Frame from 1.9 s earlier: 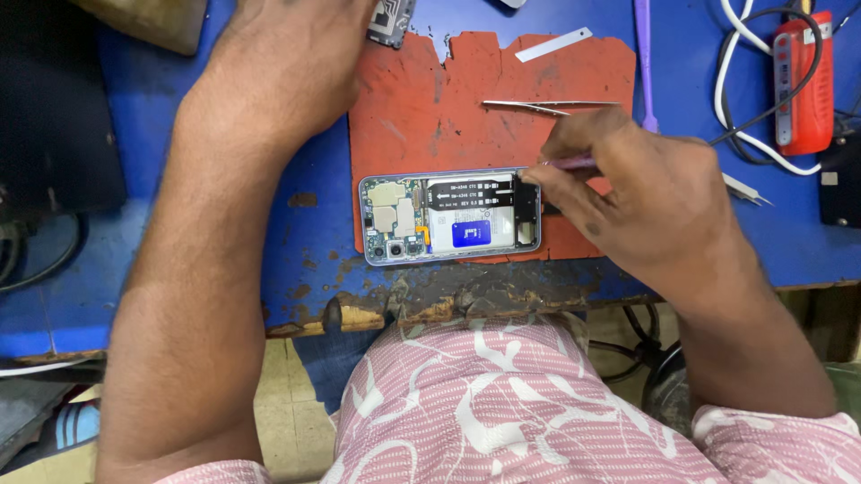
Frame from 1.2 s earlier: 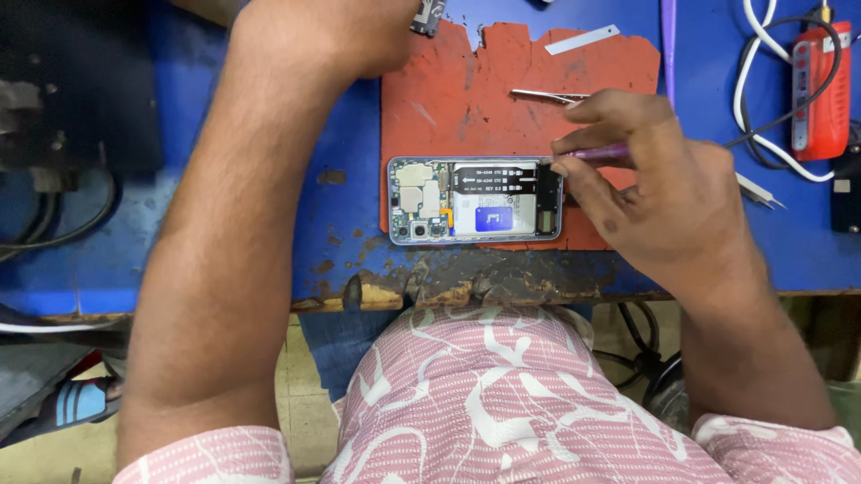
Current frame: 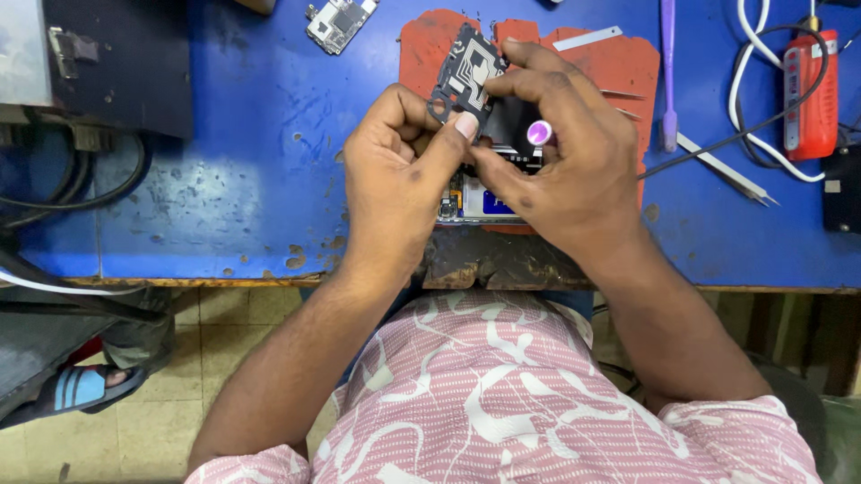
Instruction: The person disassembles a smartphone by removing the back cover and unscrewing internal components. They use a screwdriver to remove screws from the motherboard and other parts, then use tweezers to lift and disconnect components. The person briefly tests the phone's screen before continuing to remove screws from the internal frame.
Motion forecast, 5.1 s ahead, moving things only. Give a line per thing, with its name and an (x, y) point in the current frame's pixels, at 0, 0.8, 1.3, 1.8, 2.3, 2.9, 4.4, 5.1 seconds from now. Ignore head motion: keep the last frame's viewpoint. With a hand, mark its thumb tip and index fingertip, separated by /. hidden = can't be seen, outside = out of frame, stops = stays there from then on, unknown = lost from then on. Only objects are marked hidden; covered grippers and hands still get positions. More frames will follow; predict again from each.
purple precision screwdriver: (540, 134) (664, 191) (665, 208) (674, 224) (700, 232) (576, 220) (540, 238) (523, 239)
black motherboard cover with antenna pattern and flap: (478, 83) (582, 147) (587, 159) (593, 169) (557, 161) (557, 161) (482, 199) (476, 197)
opened smartphone: (484, 196) (477, 186) (495, 187) (514, 191) (514, 192) (512, 184) (504, 184) (504, 184)
left hand: (464, 118)/(446, 129) (423, 244)/(405, 129) (444, 242)/(431, 128) (467, 254)/(462, 154) (459, 243)/(456, 172) (443, 218)/(445, 182) (408, 144)/(426, 122) (425, 250)/(439, 222)
right hand: (472, 144)/(501, 82) (580, 200)/(610, 138) (582, 211)/(613, 155) (589, 218)/(618, 160) (578, 220)/(595, 175) (536, 229)/(557, 214) (491, 256)/(476, 186) (486, 252)/(466, 193)

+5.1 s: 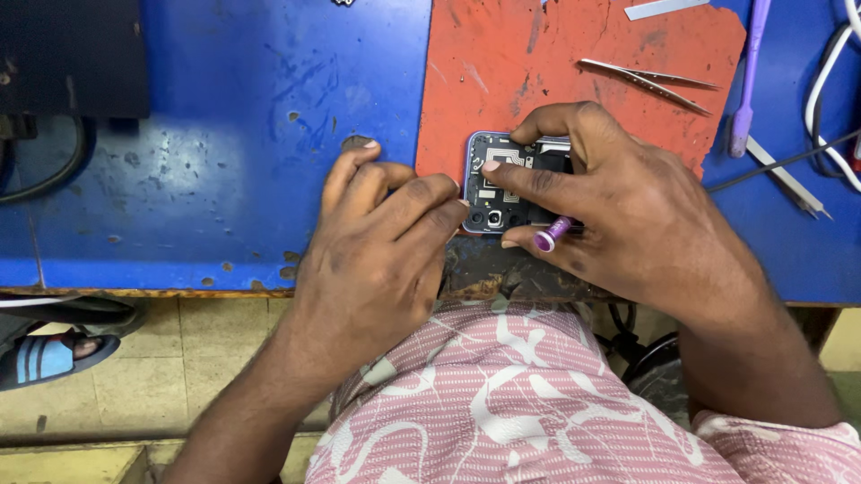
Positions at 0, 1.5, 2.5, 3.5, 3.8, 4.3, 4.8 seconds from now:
purple precision screwdriver: (554, 233) (584, 237) (570, 240) (573, 287) (591, 291) (578, 290) (703, 212)
black motherboard cover with antenna pattern and flap: (506, 181) (510, 188) (513, 187) (518, 188) (524, 188) (524, 173) (516, 182)
left hand: (437, 238)/(458, 207) (471, 263)/(473, 242) (493, 248)/(482, 195) (495, 243)/(491, 179) (488, 244)/(499, 192) (488, 252)/(506, 212) (486, 257)/(507, 210)
right hand: (507, 243)/(491, 172) (531, 189)/(523, 161) (528, 206)/(529, 167) (541, 232)/(534, 215) (549, 240)/(532, 220) (557, 242)/(545, 220) (719, 214)/(703, 184)

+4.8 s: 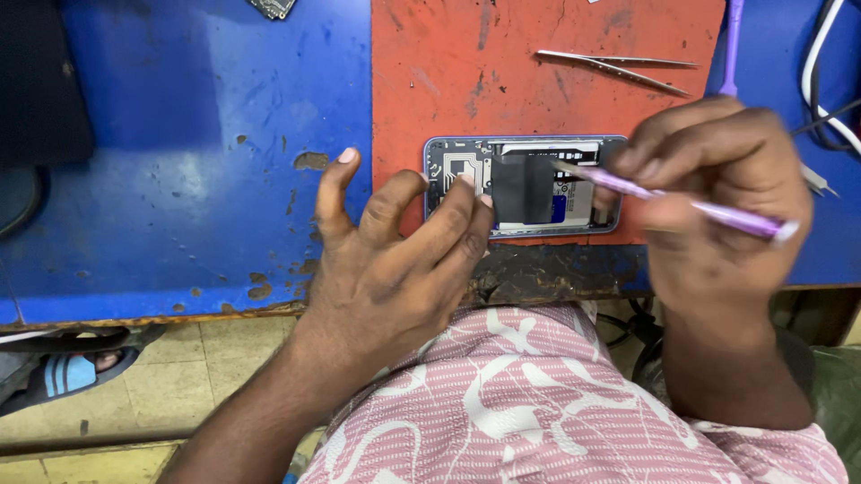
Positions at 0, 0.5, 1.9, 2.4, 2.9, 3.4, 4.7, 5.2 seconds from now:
purple precision screwdriver: (666, 200) (566, 201) (540, 190) (542, 193) (591, 153) (593, 162) (540, 159) (566, 61)
black motherboard cover with antenna pattern and flap: (484, 180) (485, 180) (493, 182) (491, 181) (495, 187) (498, 189) (476, 196) (476, 196)
left hand: (465, 257)/(480, 209) (469, 260)/(479, 214) (471, 259)/(489, 208) (473, 263)/(484, 212) (474, 264)/(487, 214) (479, 264)/(488, 215) (399, 221)/(387, 154) (403, 216)/(390, 157)
right hand: (678, 202)/(668, 170) (546, 204)/(589, 175) (521, 199)/(561, 188) (525, 201)/(563, 180) (556, 153)/(618, 130) (551, 154)/(606, 143) (526, 165)/(560, 140) (526, 81)/(581, 42)

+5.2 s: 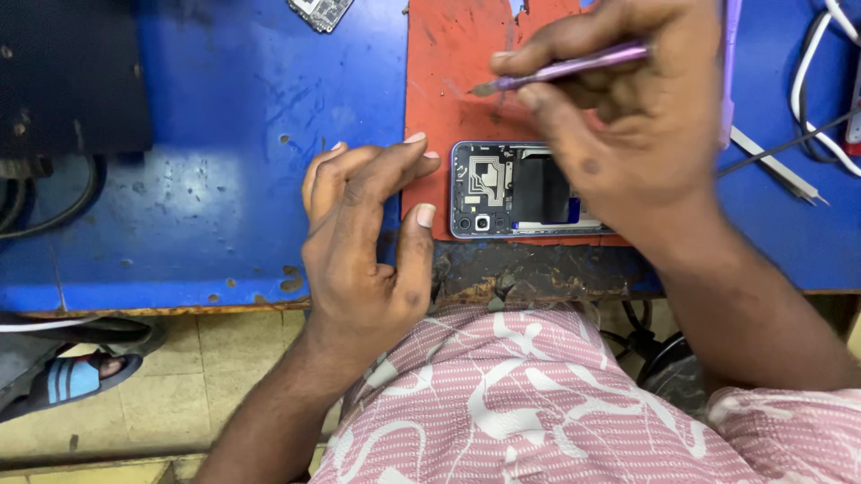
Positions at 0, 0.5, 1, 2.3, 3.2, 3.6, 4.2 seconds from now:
purple precision screwdriver: (572, 67) (560, 112) (558, 172) (552, 236) (522, 244) (538, 234) hidden
left hand: (418, 209)/(411, 151) (433, 200)/(418, 166) (445, 205)/(427, 200) (475, 254)/(463, 139) (473, 252)/(458, 147) stops
right hand: (534, 86)/(586, 50) (523, 127)/(590, 80) (529, 185)/(602, 140) (540, 235)/(578, 226) (525, 261)/(562, 241) (520, 255)/(534, 232) (511, 254)/(532, 237)

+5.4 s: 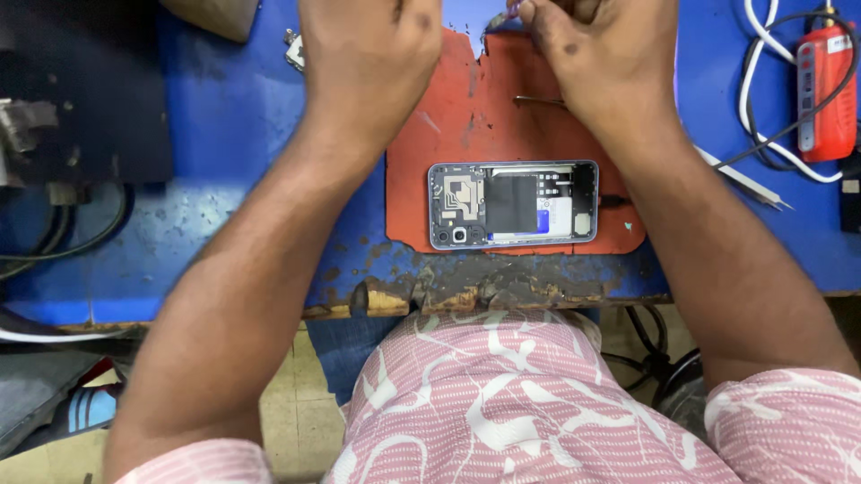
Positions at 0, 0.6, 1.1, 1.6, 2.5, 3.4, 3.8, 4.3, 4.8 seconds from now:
purple precision screwdriver: (511, 12) (605, 20) (607, 23) (617, 29) (504, 170) (484, 175) (474, 177) (540, 115) (626, 35)
left hand: outside/(407, 17) (505, 83)/(502, 46) (500, 76)/(485, 67) (501, 71)/(483, 66) (442, 28)/(438, 34) (451, 27)/(446, 30) (447, 26)/(449, 31) (481, 45)/(446, 46) (489, 70)/(474, 56)
right hand: outside/(538, 4) (569, 35)/outside (566, 38)/outside (569, 39)/outside (474, 178)/(487, 154) (454, 196)/(456, 172) (447, 195)/(459, 168) (449, 201)/(455, 176) (564, 50)/(575, 39)

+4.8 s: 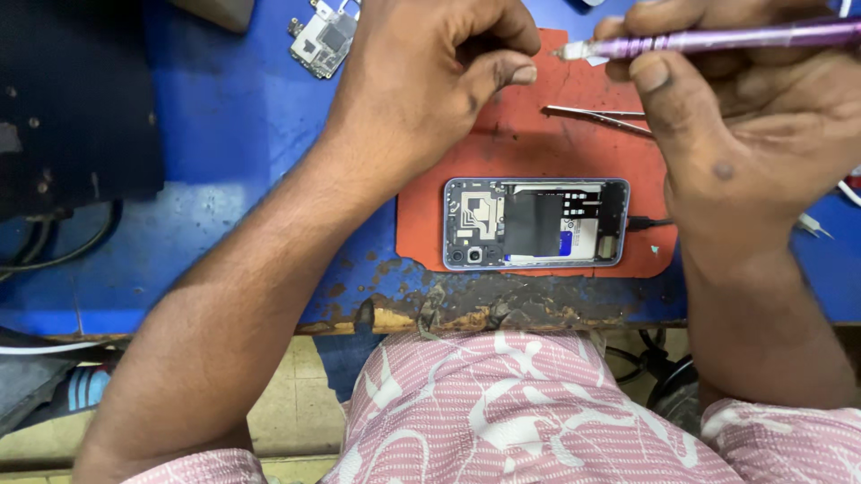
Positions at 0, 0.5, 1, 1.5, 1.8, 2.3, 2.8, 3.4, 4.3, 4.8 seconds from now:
purple precision screwdriver: (713, 40) (702, 48) (710, 56) (708, 54) (579, 190) (486, 278) (461, 269) (518, 226) (627, 145) (705, 77)
left hand: (535, 66)/(520, 48) (551, 71)/(544, 54) (553, 84)/(538, 67) (540, 83)/(534, 61) (531, 55)/(505, 50) (533, 51)/(497, 51) (535, 59)/(512, 52) (541, 86)/(499, 63) (543, 89)/(524, 66) (556, 111)/(522, 74)
right hand: (633, 52)/(648, 40) (639, 57)/outside (647, 61)/outside (645, 64)/(730, 10) (553, 201)/(600, 172) (485, 283)/(512, 277) (465, 295)/(482, 267) (477, 304)/(483, 287) (564, 167)/(594, 145) (648, 82)/(672, 57)

